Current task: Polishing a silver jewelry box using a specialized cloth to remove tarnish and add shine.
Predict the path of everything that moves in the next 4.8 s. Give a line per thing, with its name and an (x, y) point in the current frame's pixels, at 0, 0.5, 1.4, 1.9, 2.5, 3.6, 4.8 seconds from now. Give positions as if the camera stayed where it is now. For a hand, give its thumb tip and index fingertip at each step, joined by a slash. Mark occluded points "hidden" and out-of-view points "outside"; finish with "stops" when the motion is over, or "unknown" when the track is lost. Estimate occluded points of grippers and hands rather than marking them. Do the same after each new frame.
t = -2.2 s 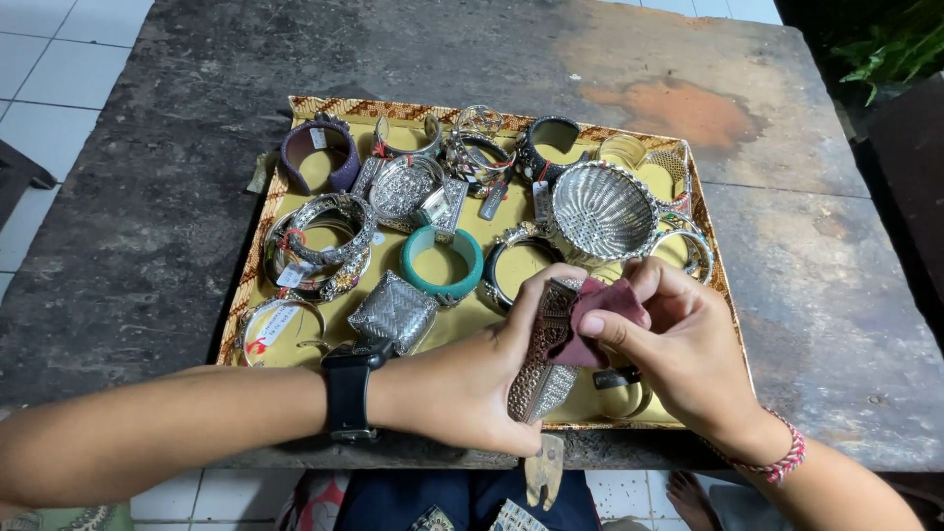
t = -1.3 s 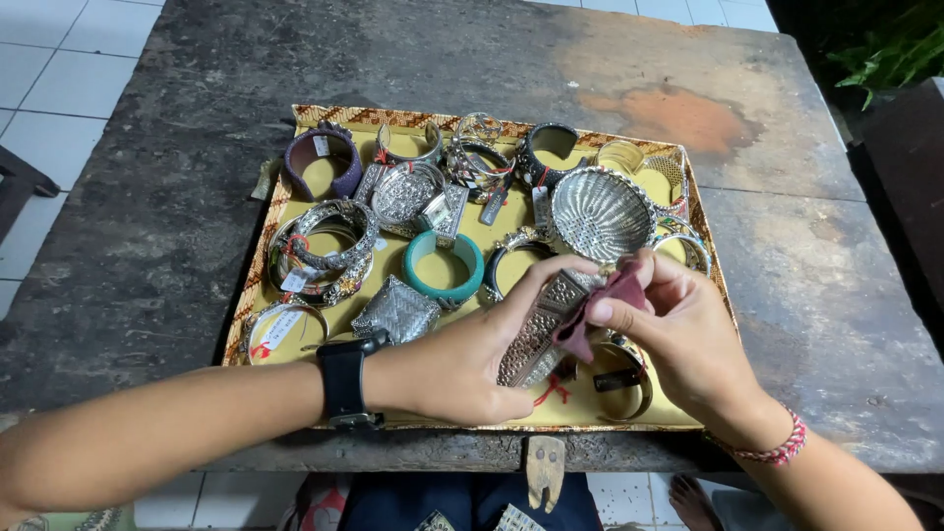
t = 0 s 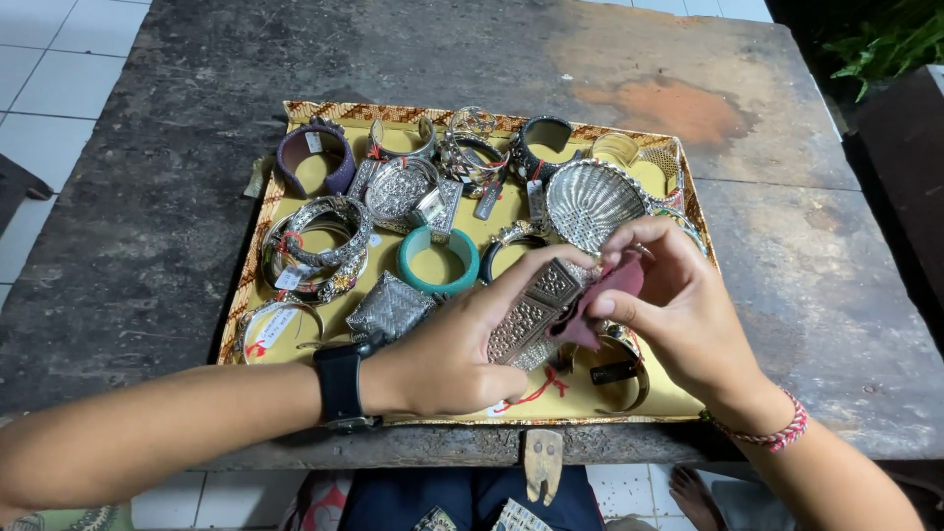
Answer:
ornate silver jewelry box: (537, 316) (551, 308) (558, 319) (553, 311) (549, 318) (537, 308) (528, 283)
maroon polishing cloth: (603, 299) (588, 321) (596, 291) (586, 331) (645, 381) (600, 266) (508, 344)
left hand: (521, 378)/(592, 267) (539, 377)/(563, 245) (491, 349)/(560, 248) (484, 366)/(551, 240) (559, 365)/(546, 254) (567, 312)/(575, 282) (495, 243)/(511, 222)
right hand: (594, 307)/(611, 248) (594, 325)/(555, 271) (604, 278)/(605, 320) (596, 270)/(549, 252) (596, 281)/(558, 252) (611, 274)/(600, 209) (566, 383)/(513, 361)

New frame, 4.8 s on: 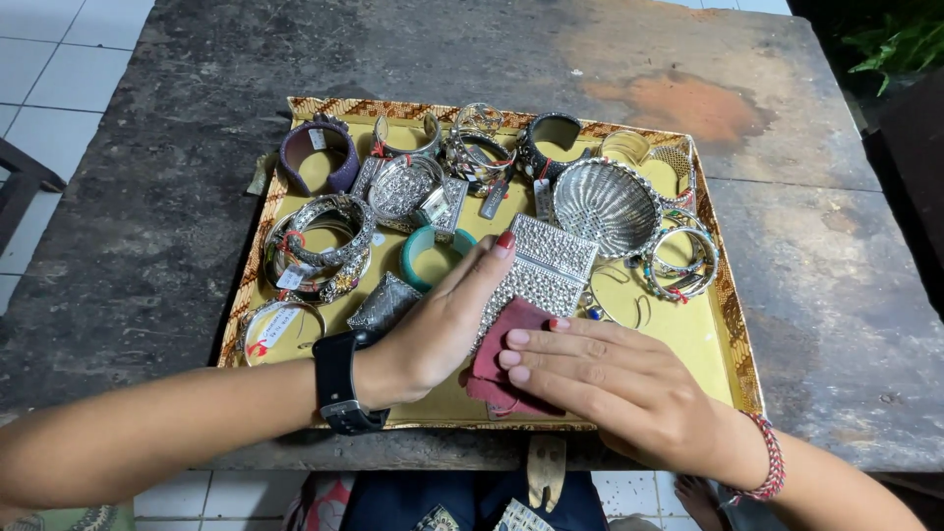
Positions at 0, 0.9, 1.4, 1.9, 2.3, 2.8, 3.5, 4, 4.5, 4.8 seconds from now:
ornate silver jewelry box: (534, 289) (523, 315) (519, 314) (526, 328) (530, 314) (544, 342) (542, 330) (544, 333) (538, 307) (533, 326)
maroon polishing cloth: (512, 355) (550, 289) (541, 290) (542, 283) (558, 280) (569, 285) (563, 281) (551, 296) (541, 315) (552, 286)
left hand: (501, 248)/(518, 225) (515, 253)/(514, 231) (511, 253)/(507, 232) (526, 275)/(559, 244) (518, 258)/(525, 214) (535, 293)/(540, 263) (533, 297)/(535, 235) (532, 308)/(566, 276) (518, 274)/(543, 229) (536, 290)/(548, 235)
right hand: (572, 398)/(517, 373) (590, 358)/(548, 309) (585, 352)/(539, 303) (597, 339)/(543, 293) (616, 337)/(560, 288) (624, 330)/(582, 281) (607, 341)/(575, 294) (599, 358)/(567, 305) (591, 386)/(553, 324) (606, 329)/(568, 285)

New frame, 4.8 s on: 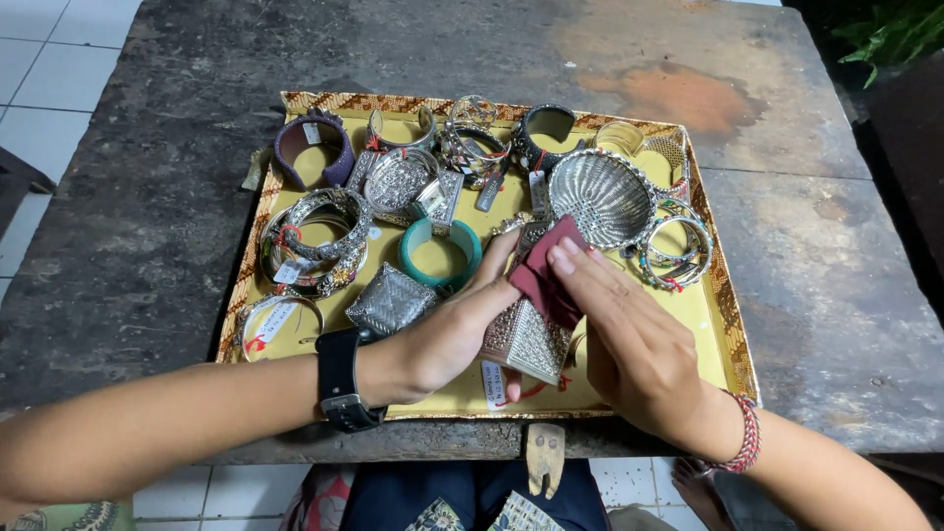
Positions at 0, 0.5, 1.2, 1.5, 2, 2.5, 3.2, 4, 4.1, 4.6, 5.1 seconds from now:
ornate silver jewelry box: (531, 313) (524, 277) (513, 276) (523, 314) (518, 298) (515, 301) (533, 289) (514, 299) (509, 295) (520, 288) (510, 297)
maroon polishing cloth: (549, 271) (557, 268) (539, 298) (556, 274) (544, 285) (545, 285) (513, 338) (552, 291) (553, 288) (519, 341) (520, 311)
left hand: (534, 276)/(544, 224) (509, 251)/(538, 225) (497, 235)/(526, 226) (515, 249)/(540, 227) (515, 247)/(540, 210) (509, 253)/(548, 225) (508, 251)/(548, 239) (523, 262)/(522, 222) (527, 263)/(473, 231) (536, 274)/(532, 228) (504, 236)/(511, 221)
right hand: (603, 313)/(565, 270) (602, 309)/(574, 266) (581, 347)/(555, 297) (603, 318)/(571, 275) (601, 320)/(558, 286) (594, 336)/(560, 287) (552, 395)/(514, 350) (600, 347)/(561, 300) (607, 335)/(563, 290) (559, 396)/(523, 355) (557, 357)/(523, 313)

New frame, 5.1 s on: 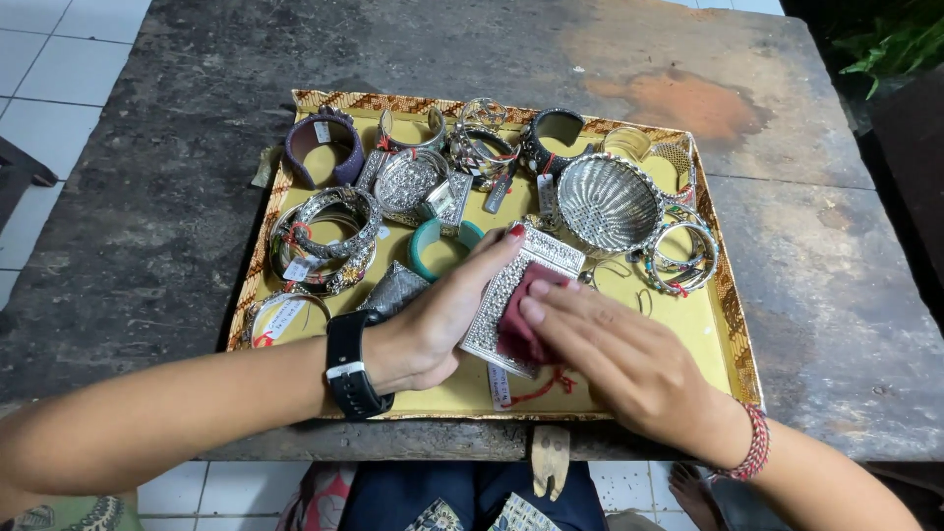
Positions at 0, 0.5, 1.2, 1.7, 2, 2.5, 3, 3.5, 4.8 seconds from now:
maroon polishing cloth: (531, 313) (543, 306) (525, 332) (543, 302) (511, 358) (510, 354) (529, 325) (538, 310) (540, 301)
left hand: (514, 238)/(519, 224) (515, 240)/(545, 229) (510, 238)/(542, 233) (517, 239)/(561, 260) (518, 242)/(549, 286) (514, 246)/(548, 240) (514, 248)/(521, 236) (516, 243)/(554, 245) (518, 245)/(551, 244)
right hand: (567, 359)/(533, 315) (592, 342)/(547, 291) (574, 367)/(529, 319) (600, 336)/(548, 288) (549, 402)/(506, 365) (550, 389)/(508, 354) (573, 357)/(535, 316) (588, 356)/(545, 302) (590, 337)/(545, 288)

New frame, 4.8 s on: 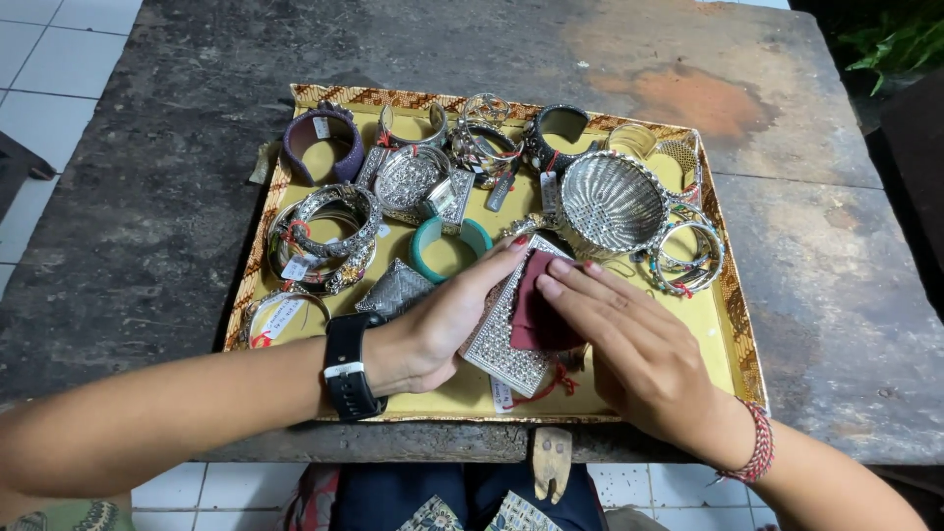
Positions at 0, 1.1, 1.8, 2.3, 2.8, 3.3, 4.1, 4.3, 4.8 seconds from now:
ornate silver jewelry box: (518, 314) (531, 303) (528, 302) (511, 306) (533, 260) (541, 271) (545, 287) (545, 299) (544, 302)
maroon polishing cloth: (544, 301) (520, 339) (517, 349) (556, 309) (600, 211) (599, 214) (543, 301) (540, 313) (556, 303)
left hand: (522, 243)/(554, 242) (520, 245)/(519, 232) (533, 247)/(582, 242) (540, 381)/(502, 244) (571, 332)/(527, 176) (572, 353)/(547, 193) (568, 367)/(562, 203) (567, 381)/(575, 210) (563, 380)/(579, 207)
right hand: (595, 339)/(550, 288) (568, 374)/(526, 332) (552, 398)/(512, 354) (605, 347)/(561, 295) (626, 212)/(601, 173) (621, 223)/(611, 206) (553, 306)/(563, 179) (549, 307)/(541, 210) (574, 296)/(552, 216)

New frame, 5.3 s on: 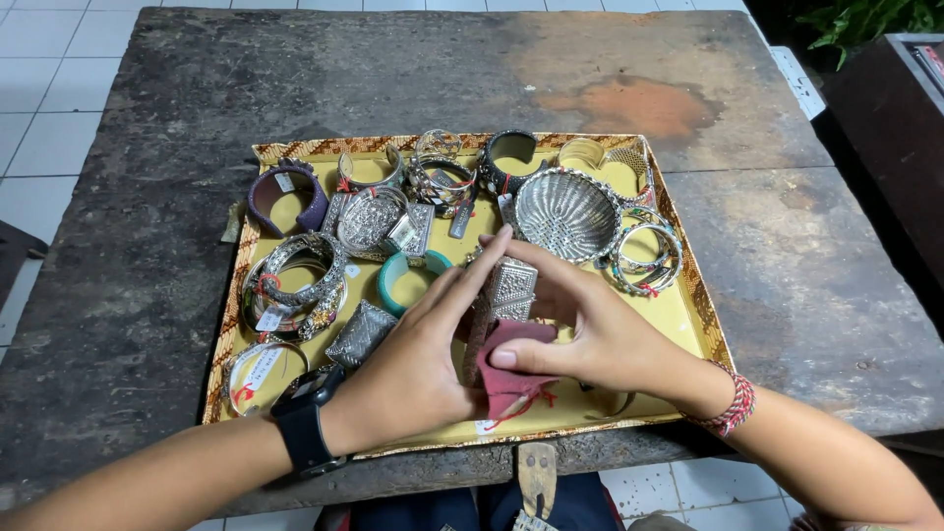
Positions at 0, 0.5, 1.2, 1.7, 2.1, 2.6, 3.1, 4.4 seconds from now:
ornate silver jewelry box: (501, 317) (495, 332) (509, 327) (510, 329) (503, 345) (510, 347) (516, 332) (498, 316)
maroon polishing cloth: (516, 366) (504, 326) (505, 365) (513, 356) (505, 337) (504, 353) (510, 360) (517, 315)
left hand: (531, 393)/(503, 228) (531, 404)/(511, 238) (530, 418)/(507, 241) (528, 416)/(510, 238) (538, 416)/(515, 245) (541, 420)/(516, 249) (540, 416)/(509, 243) (524, 373)/(492, 237)
right hand: (500, 356)/(490, 241) (522, 289)/(489, 258) (496, 340)/(489, 263) (510, 323)/(492, 262) (536, 289)/(509, 298) (522, 294)/(503, 310) (516, 301)/(493, 272) (509, 331)/(512, 240)

